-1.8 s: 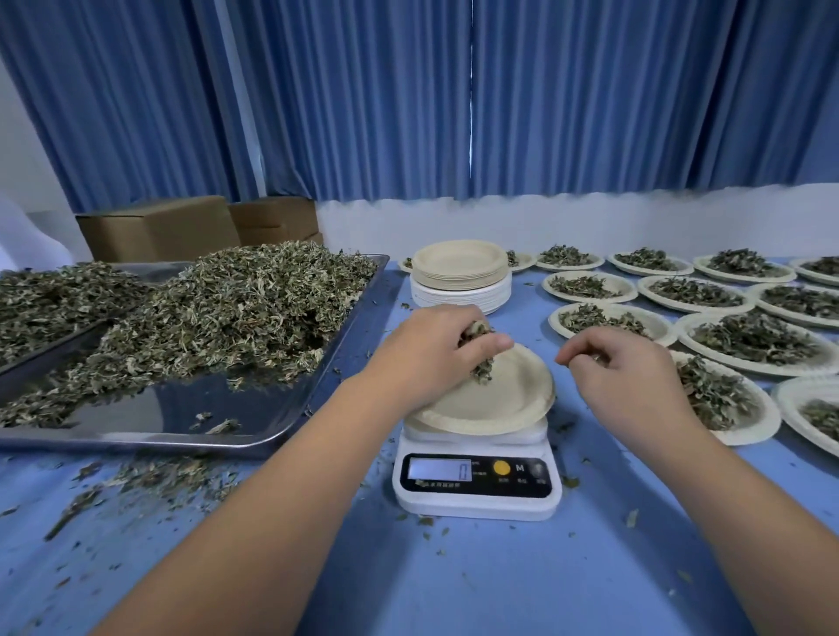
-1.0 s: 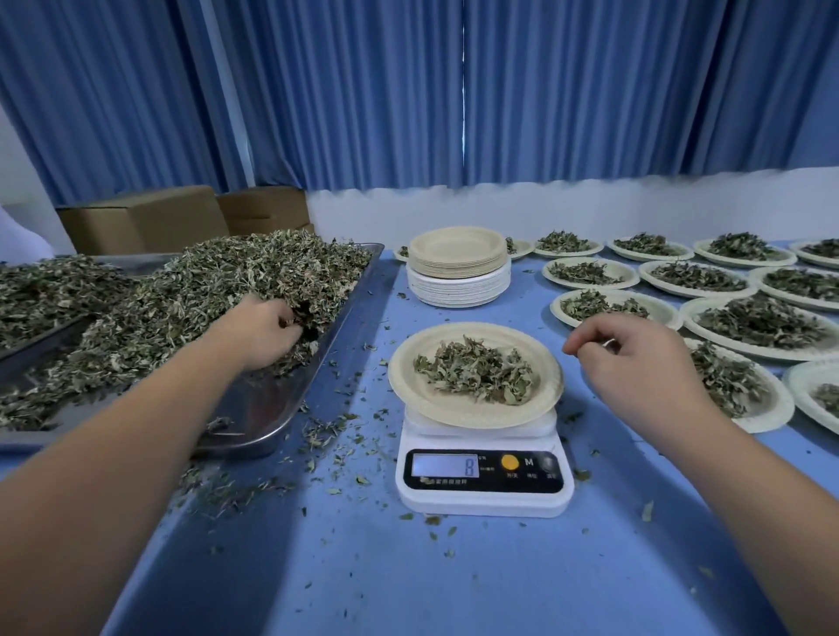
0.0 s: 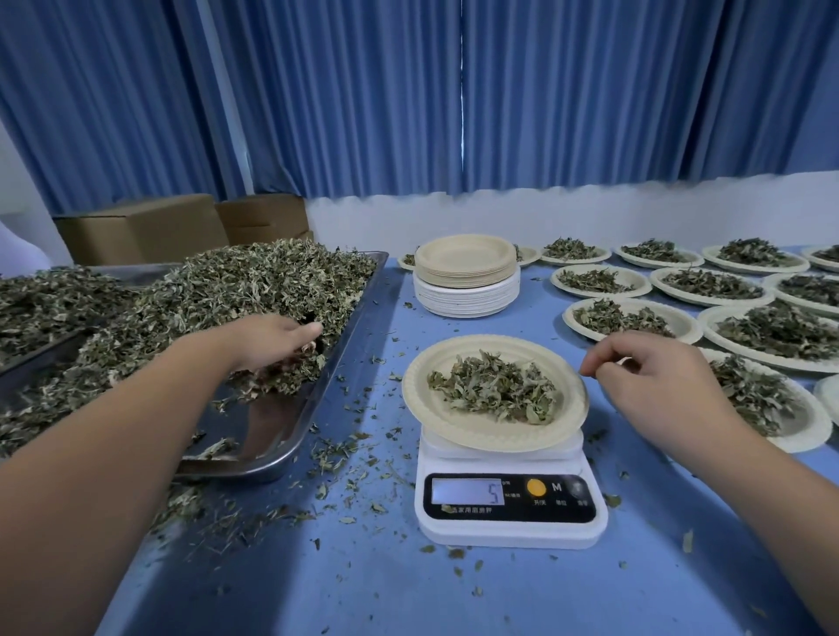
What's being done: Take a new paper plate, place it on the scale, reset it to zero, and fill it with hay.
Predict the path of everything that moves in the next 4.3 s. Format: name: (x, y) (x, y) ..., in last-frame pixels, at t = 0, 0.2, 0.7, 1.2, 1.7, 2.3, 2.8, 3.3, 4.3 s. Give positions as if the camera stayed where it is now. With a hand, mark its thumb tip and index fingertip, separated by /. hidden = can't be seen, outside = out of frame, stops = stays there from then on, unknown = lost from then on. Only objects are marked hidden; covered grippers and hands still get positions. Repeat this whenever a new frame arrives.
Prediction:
handful of hay: (282, 367) (283, 377) (267, 408) (263, 433) (263, 414) (263, 391) (257, 379) (339, 274) (492, 365)
left hand: (322, 321)/(302, 330) (327, 321)/(309, 326) (337, 336)/(326, 357) (299, 377)/(299, 381) (330, 409)/(287, 451) (307, 393)/(289, 405) (290, 369)/(287, 380) (382, 266)/(370, 283) (394, 262)/(420, 296)
right hand: (608, 370)/(582, 379) (609, 371)/(584, 380) (612, 368)/(587, 373) (616, 363)/(591, 372) (624, 365)/(593, 371) (627, 365)/(598, 372) (626, 364)/(597, 371) (618, 361)/(591, 369) (628, 361)/(599, 367)

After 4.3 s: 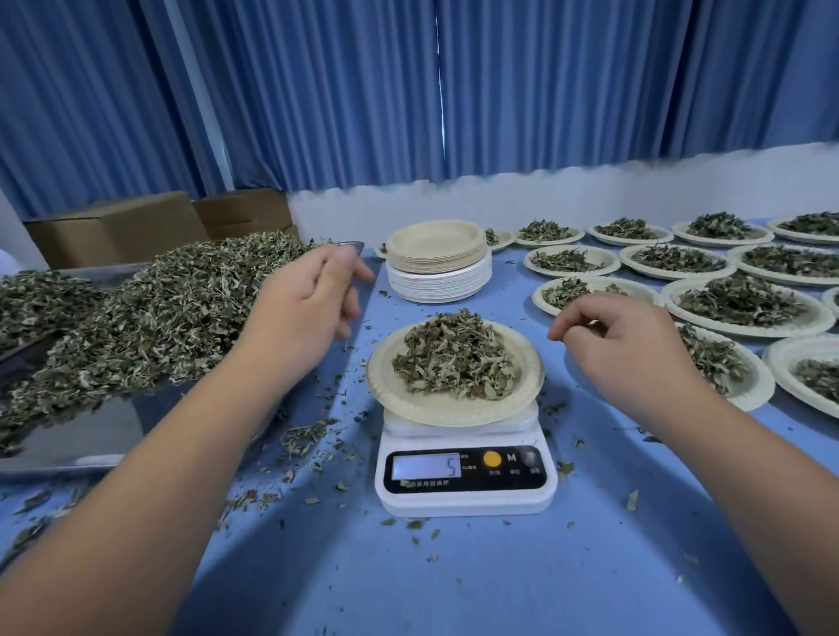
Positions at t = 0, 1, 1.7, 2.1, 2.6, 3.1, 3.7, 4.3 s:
pinch of hay: hidden hidden (460, 329) (458, 297) (445, 287) (431, 281) (456, 283) (331, 294)
left hand: (342, 247)/(371, 280) (387, 296)/(397, 291) (473, 328)/(468, 321) (474, 285)/(463, 287) (461, 295)/(456, 289) (433, 278)/(440, 282) (462, 285)/(462, 285) (328, 293)/(330, 290)

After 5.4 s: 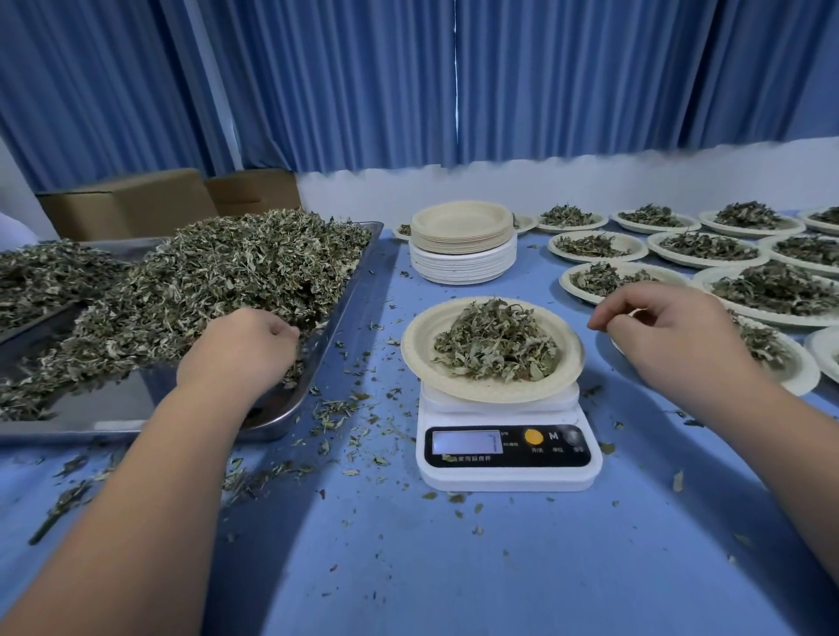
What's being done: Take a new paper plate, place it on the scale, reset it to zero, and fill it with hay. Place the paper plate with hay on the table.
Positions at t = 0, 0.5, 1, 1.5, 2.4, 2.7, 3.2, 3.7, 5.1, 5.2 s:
beige paper plate: (493, 350) (493, 350) (490, 351) (540, 314) hidden hidden outside hidden hidden hidden
left hand: (285, 320)/(293, 343) (364, 293)/(381, 304) (401, 333)/(407, 328) (437, 289)/(457, 265) outside unknown
right hand: (619, 323)/(590, 330) (605, 314)/(584, 307) (569, 316)/(562, 348) (640, 314)/(613, 306) unknown

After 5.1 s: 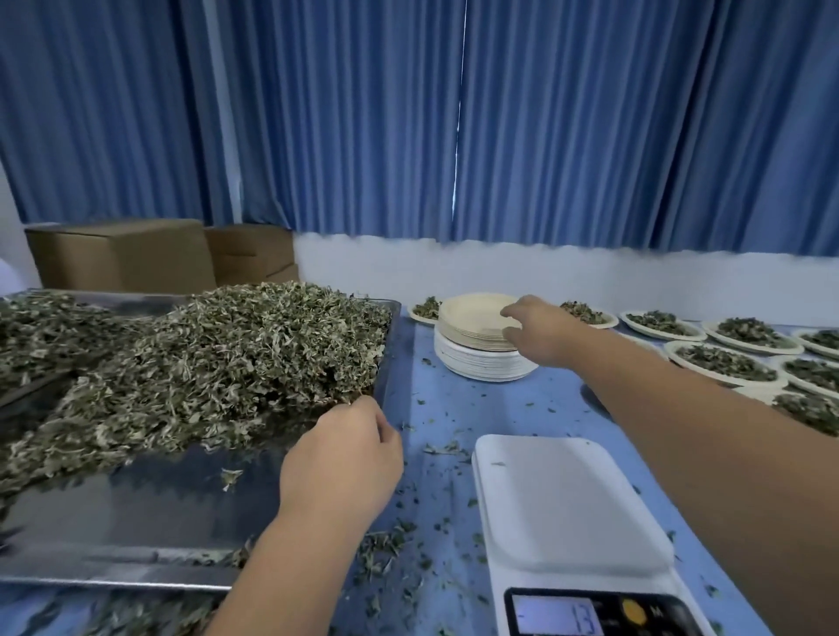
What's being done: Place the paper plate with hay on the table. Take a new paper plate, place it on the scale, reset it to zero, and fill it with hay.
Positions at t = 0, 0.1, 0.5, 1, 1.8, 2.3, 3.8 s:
beige paper plate: (482, 315) (484, 317) (485, 316) (481, 293) (548, 456) (550, 469) (558, 474)
left hand: (384, 415)/(383, 430) (384, 414)/(382, 429) (383, 415)/(377, 421) (382, 416)/(377, 421) (383, 423)/(379, 429) (380, 424)/(376, 431) (307, 382)/(306, 327)
right hand: (504, 327)/(502, 310) (500, 326)/(496, 317) (500, 324)/(490, 332) (496, 307)/(500, 315) (620, 523)/(586, 515) (631, 450)/(606, 451) (646, 416)/(618, 412)

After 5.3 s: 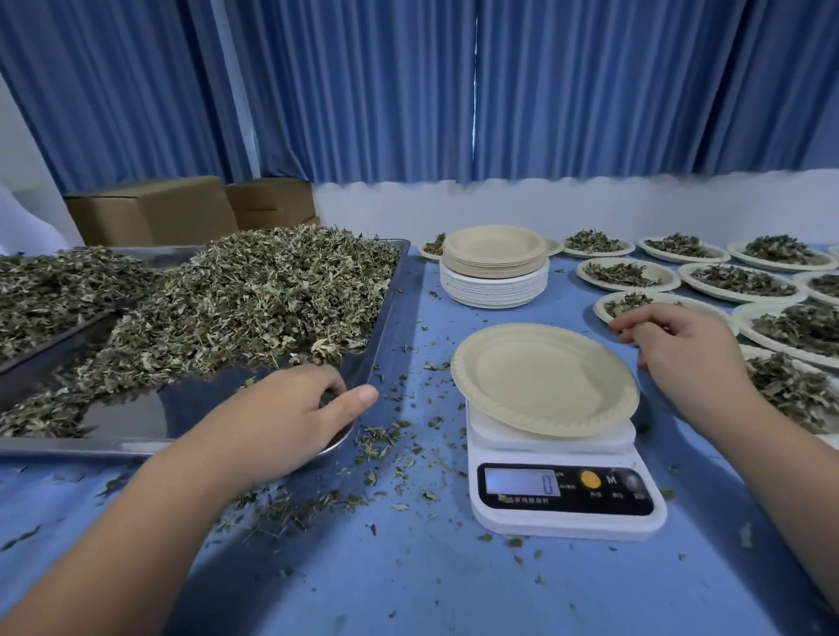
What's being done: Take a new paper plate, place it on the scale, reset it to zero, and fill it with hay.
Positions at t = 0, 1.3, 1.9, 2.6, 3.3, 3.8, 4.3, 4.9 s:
handful of hay: hidden (334, 290) (575, 378) (546, 380) stops
handful of hay: hidden hidden hidden hidden hidden hidden (286, 403) (311, 422)
left hand: (373, 386)/(349, 411) (385, 268)/(372, 315) (627, 349)/(594, 345) (448, 414)/(458, 404) (460, 315)/(471, 300) (323, 361)/(275, 394) (363, 333)/(343, 363) (361, 349)/(341, 364)
right hand: (643, 325)/(612, 326) (647, 326)/(618, 322) (644, 322)/(622, 320) (655, 324)/(628, 319) (651, 330)/(623, 325) stops

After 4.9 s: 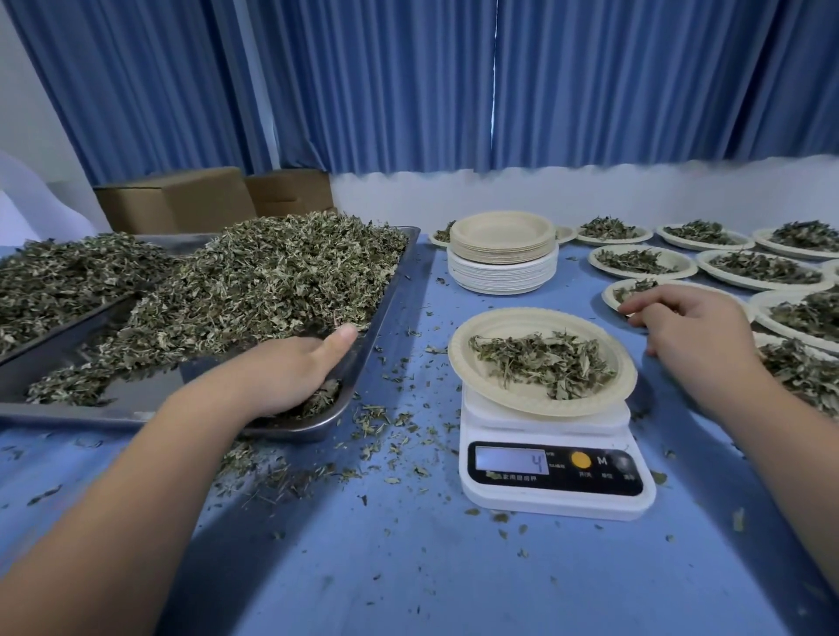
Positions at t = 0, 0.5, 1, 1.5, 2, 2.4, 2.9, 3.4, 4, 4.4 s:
handful of hay: (309, 397) (318, 382) (328, 367) (534, 338) (527, 340) stops
left hand: (357, 327)/(343, 344) (367, 373)/(319, 428) (339, 320)/(327, 375) (568, 271)/(552, 312) (575, 262)/(594, 265) (518, 280)/(568, 271) (391, 272)/(408, 251) (363, 326)/(363, 311) (349, 319)/(356, 333) (343, 344)/(352, 352)

